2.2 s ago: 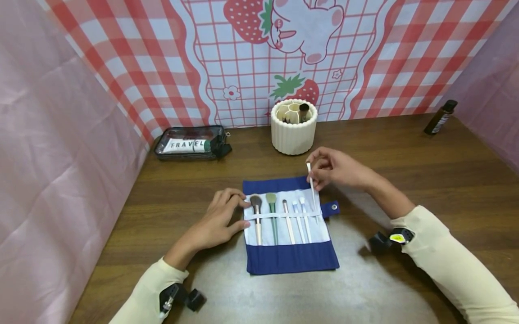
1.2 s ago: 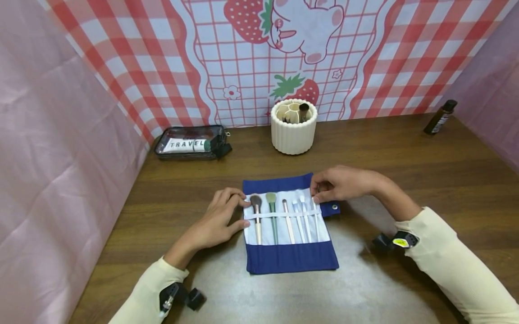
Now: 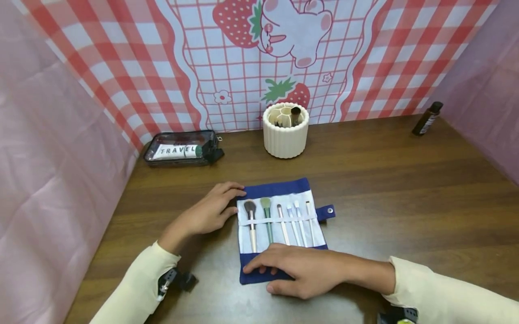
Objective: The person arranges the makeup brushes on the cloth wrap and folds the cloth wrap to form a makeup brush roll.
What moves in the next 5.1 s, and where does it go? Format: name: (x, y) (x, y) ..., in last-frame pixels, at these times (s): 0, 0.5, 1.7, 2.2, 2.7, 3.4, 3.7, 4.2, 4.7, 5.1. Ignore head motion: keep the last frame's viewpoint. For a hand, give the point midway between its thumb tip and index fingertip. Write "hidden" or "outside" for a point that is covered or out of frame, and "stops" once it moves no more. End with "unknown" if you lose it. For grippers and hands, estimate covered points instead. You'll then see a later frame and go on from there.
blue cloth brush wrap: (282, 230) (290, 224) (289, 208) (289, 205) (288, 202) (288, 202) (287, 199) stops
thin white makeup brush: (311, 222) (312, 204) (286, 180) stops
left hand: (242, 200) (237, 208) (256, 250) (256, 236) (255, 224) (259, 229) (258, 225) (257, 214) (258, 213) (259, 220)
right hand: (255, 278) (288, 268) (330, 228) (330, 222) (329, 214) (325, 222) (324, 216) (323, 207) (322, 205) (321, 209)

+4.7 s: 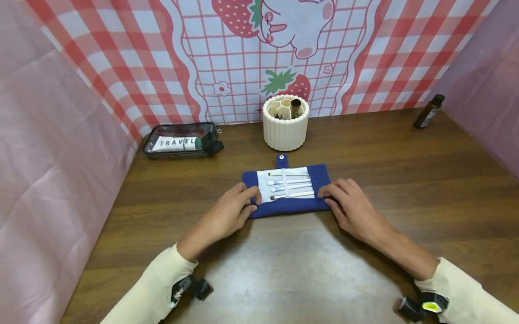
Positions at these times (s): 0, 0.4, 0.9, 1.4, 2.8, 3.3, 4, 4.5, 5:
left hand: (257, 206) (258, 213) (255, 205) (255, 196) (256, 189) (255, 182) (261, 190) (259, 194) (259, 198)
right hand: (322, 198) (321, 203) (322, 198) (324, 193) (320, 189) (320, 182) (320, 181) (316, 189) (286, 179)

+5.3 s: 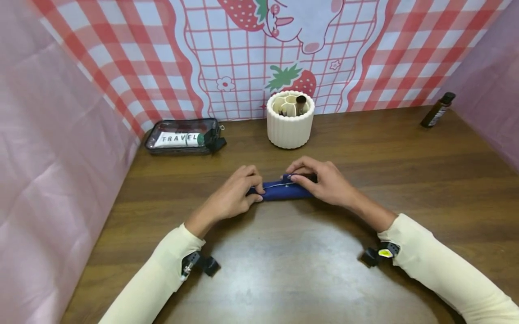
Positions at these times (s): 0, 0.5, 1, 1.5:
right hand: (289, 176) (289, 186) (289, 190) unknown

